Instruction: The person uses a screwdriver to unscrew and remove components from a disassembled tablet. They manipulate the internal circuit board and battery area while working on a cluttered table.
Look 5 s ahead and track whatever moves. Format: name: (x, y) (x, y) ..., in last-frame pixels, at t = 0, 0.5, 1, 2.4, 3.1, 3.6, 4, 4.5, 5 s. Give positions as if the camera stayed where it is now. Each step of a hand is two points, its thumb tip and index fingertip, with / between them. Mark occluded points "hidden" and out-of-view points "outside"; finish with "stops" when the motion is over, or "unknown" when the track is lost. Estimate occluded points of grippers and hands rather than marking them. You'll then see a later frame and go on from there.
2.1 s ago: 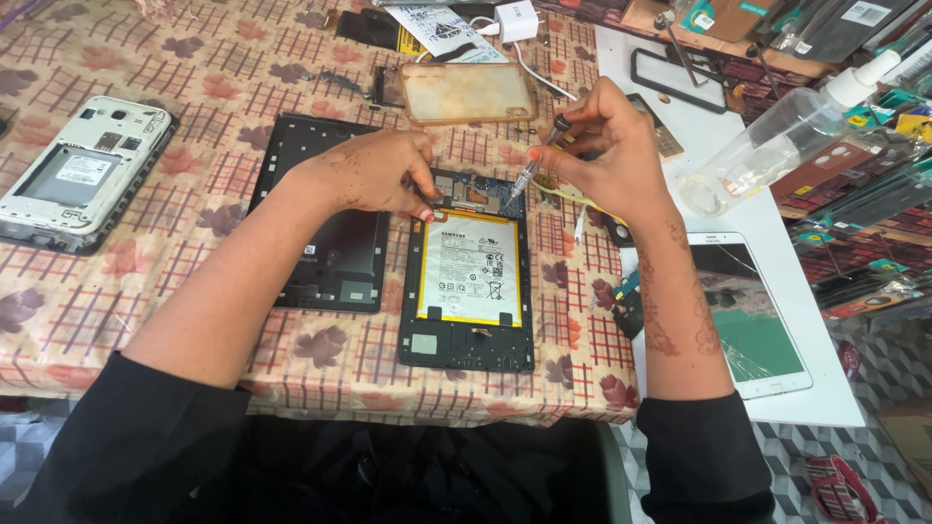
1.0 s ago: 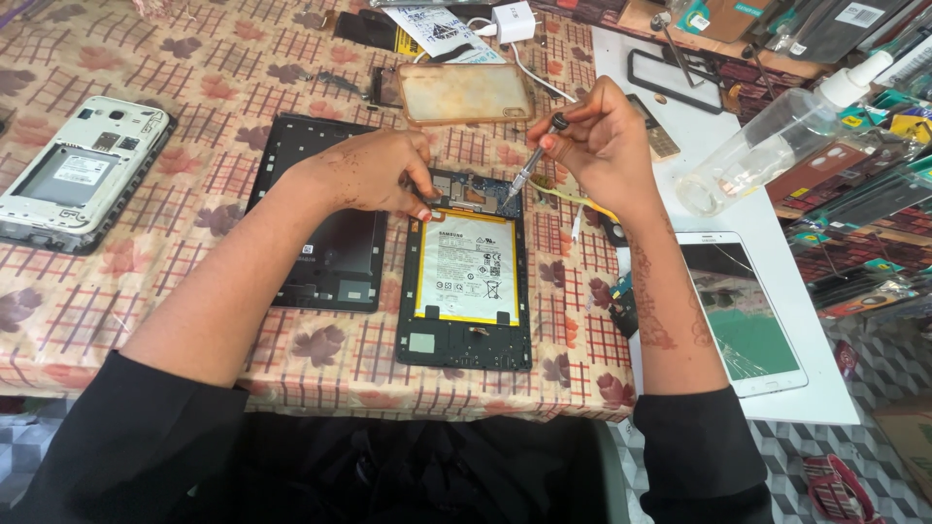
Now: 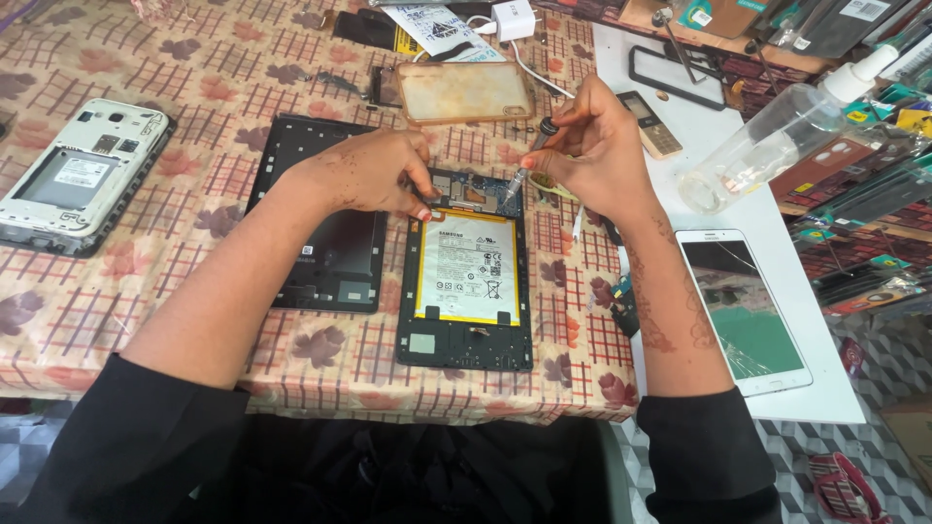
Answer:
silver precision screwdriver with black cap: (526, 164) (527, 163) (526, 165) (545, 146) (518, 172) (496, 181) (487, 187) (511, 155) (528, 150)
left hand: (423, 225)/(429, 199) (345, 151)/(351, 135) (346, 142)/(358, 145) (345, 142)/(354, 133) (458, 238)/(469, 227) (451, 230)/(459, 215) (443, 218)/(433, 204) (439, 222)/(436, 192) (440, 226)/(451, 191)
right hand: (528, 154)/(569, 128) (542, 142)/(573, 124) (529, 142)/(567, 124) (557, 102)/(596, 88) (529, 130)/(553, 113) (507, 147)/(529, 121) (496, 155)/(517, 132) (538, 123)/(563, 110) (556, 125)/(580, 113)

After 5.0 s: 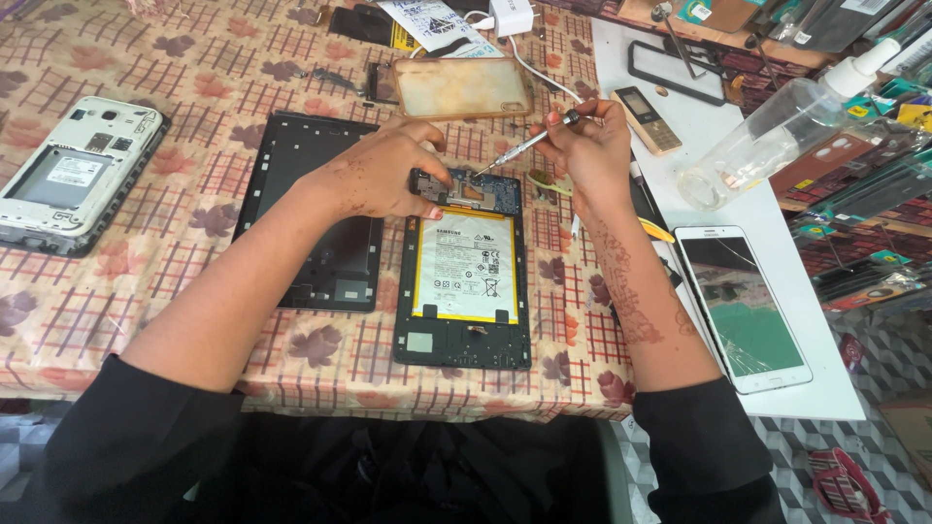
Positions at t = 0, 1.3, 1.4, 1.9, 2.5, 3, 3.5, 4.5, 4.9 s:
silver precision screwdriver with black cap: (524, 146) (498, 159) (497, 159) (490, 164) (490, 164) (477, 163) (482, 162) (481, 160) (497, 145)
left hand: (436, 223)/(446, 188) (433, 222)/(415, 201) (432, 223)/(413, 203) (427, 223)/(413, 205) (427, 224)/(413, 205) (410, 227)/(411, 204) (405, 204)/(417, 181) (430, 194)/(436, 176) (422, 182)/(422, 172)
right hand: (553, 120)/(576, 108) (524, 128)/(547, 120) (525, 130)/(547, 120) (519, 137)/(541, 126) (518, 137)/(539, 126) (509, 148)/(528, 133) (513, 144)/(531, 131) (512, 138)/(529, 136) (529, 120)/(551, 116)

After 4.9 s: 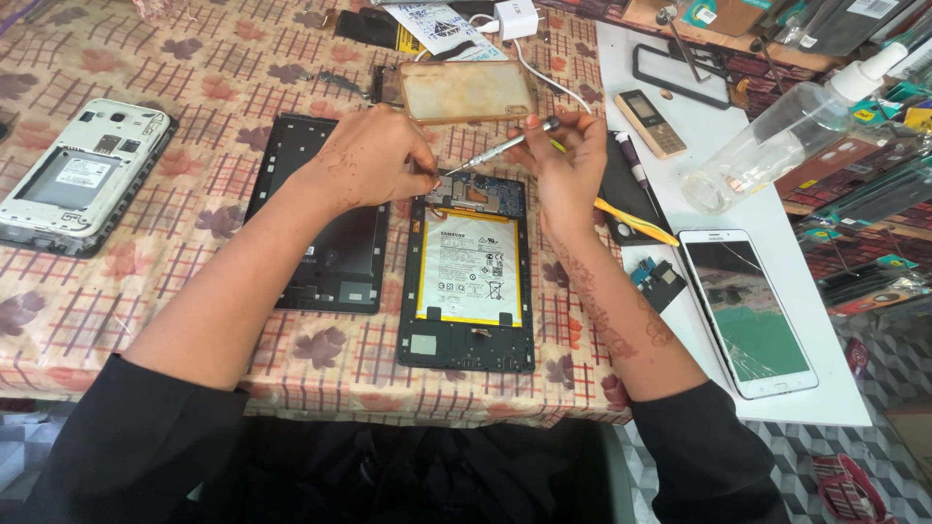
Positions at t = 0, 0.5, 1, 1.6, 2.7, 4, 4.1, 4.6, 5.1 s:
silver precision screwdriver with black cap: (502, 147) (504, 141) (499, 141) (496, 143) (488, 148) (480, 154) (477, 157) (474, 158) (461, 154)
left hand: (427, 183)/(428, 173) (420, 186)/(421, 170) (422, 187)/(419, 174) (422, 185)/(420, 175) (412, 179)/(409, 160) (409, 179)/(409, 154) (410, 181)/(402, 162) (415, 185)/(401, 168) (413, 185)/(399, 170)
right hand: (534, 123)/(556, 118) (528, 120)/(567, 111) (518, 125)/(559, 113) (515, 128)/(554, 115) (503, 133)/(541, 117) (490, 145)/(525, 128) (490, 145)/(525, 128) (484, 145)/(518, 125) (458, 158)/(491, 116)

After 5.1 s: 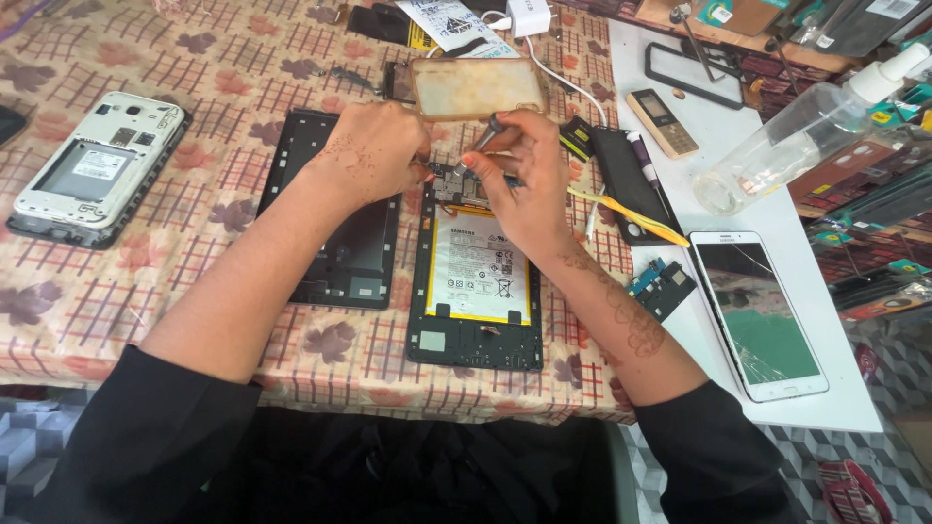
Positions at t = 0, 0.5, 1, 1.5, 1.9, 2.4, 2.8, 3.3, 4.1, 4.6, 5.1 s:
silver precision screwdriver with black cap: (473, 153) (459, 138) (471, 135) (456, 139) (461, 136) (458, 136) (462, 133) (468, 131) (456, 140) (466, 138) (457, 138)
left hand: (423, 183)/(411, 167) (414, 177)/(401, 157) (381, 139)/(365, 123) (426, 179)/(424, 160) (426, 194)/(418, 178) (427, 192)/(410, 177) (429, 193)/(410, 178) stops
right hand: (470, 157)/(505, 116) (447, 159)/(477, 96) (451, 160)/(493, 94) (439, 162)/(474, 99) (440, 166)/(483, 94) (450, 160)/(480, 105) (454, 146)/(481, 92) (466, 142)/(494, 87) (435, 174)/(479, 98) (456, 151)/(497, 103) (458, 157)/(479, 99)

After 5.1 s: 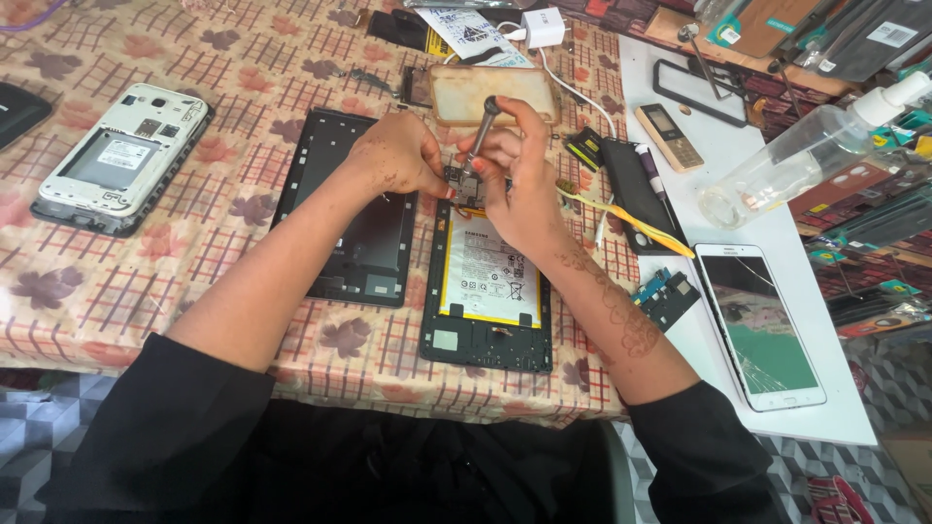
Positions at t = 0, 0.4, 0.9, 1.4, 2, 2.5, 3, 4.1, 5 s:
silver precision screwdriver with black cap: (478, 141) (486, 144) (483, 148) (464, 153) (488, 148) (491, 146) (496, 146) (459, 167) (506, 157)
left hand: (443, 200)/(429, 185) (376, 131)/(371, 122) (376, 152)/(387, 143) (384, 148)/(388, 143) (381, 151)/(389, 135) (393, 160)/(403, 153) (399, 171)/(404, 166) (393, 171)/(397, 156) (415, 180)/(415, 153)
right hand: (478, 160)/(502, 105) (483, 148)/(512, 109) (478, 153)/(505, 118) (456, 163)/(478, 125) (480, 157)/(514, 114) (471, 158)/(519, 113) (497, 143)/(522, 114) (465, 164)/(476, 145) (519, 134)/(536, 127)

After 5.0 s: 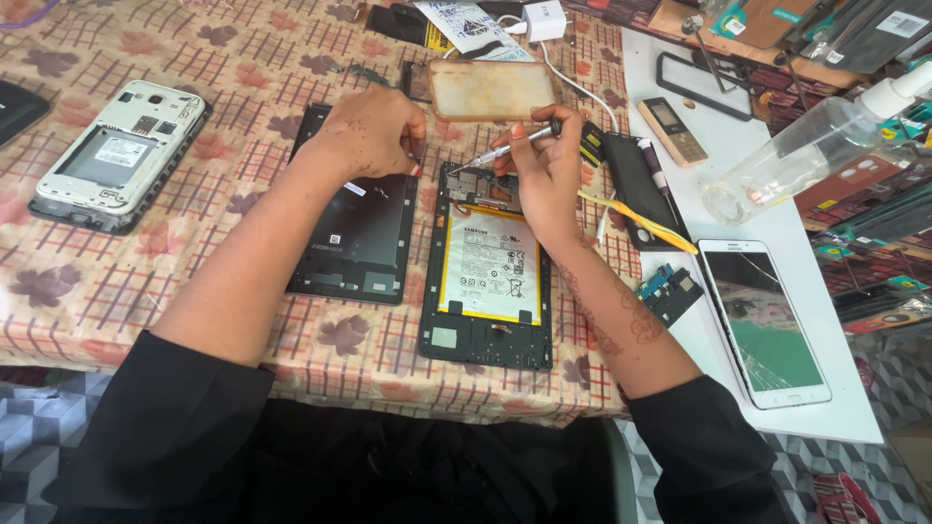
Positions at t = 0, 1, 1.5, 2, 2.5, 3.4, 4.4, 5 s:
silver precision screwdriver with black cap: (504, 150) (502, 151) (487, 153) (460, 138) (455, 139) (473, 122) (456, 129) (463, 141)
left hand: (413, 174)/(412, 147) (412, 175)/(409, 148) (411, 175)/(409, 149) (410, 171)/(406, 150) (409, 172)/(405, 150) (434, 199)/(450, 151) (442, 222)/(454, 153) (446, 222)/(450, 150)
right hand: (517, 127)/(534, 119) (513, 130)/(529, 121) (486, 144)/(505, 125) (455, 155)/(477, 105) (445, 155)/(463, 92) (460, 140)/(501, 84) (458, 145)/(486, 91) (453, 158)/(488, 105)

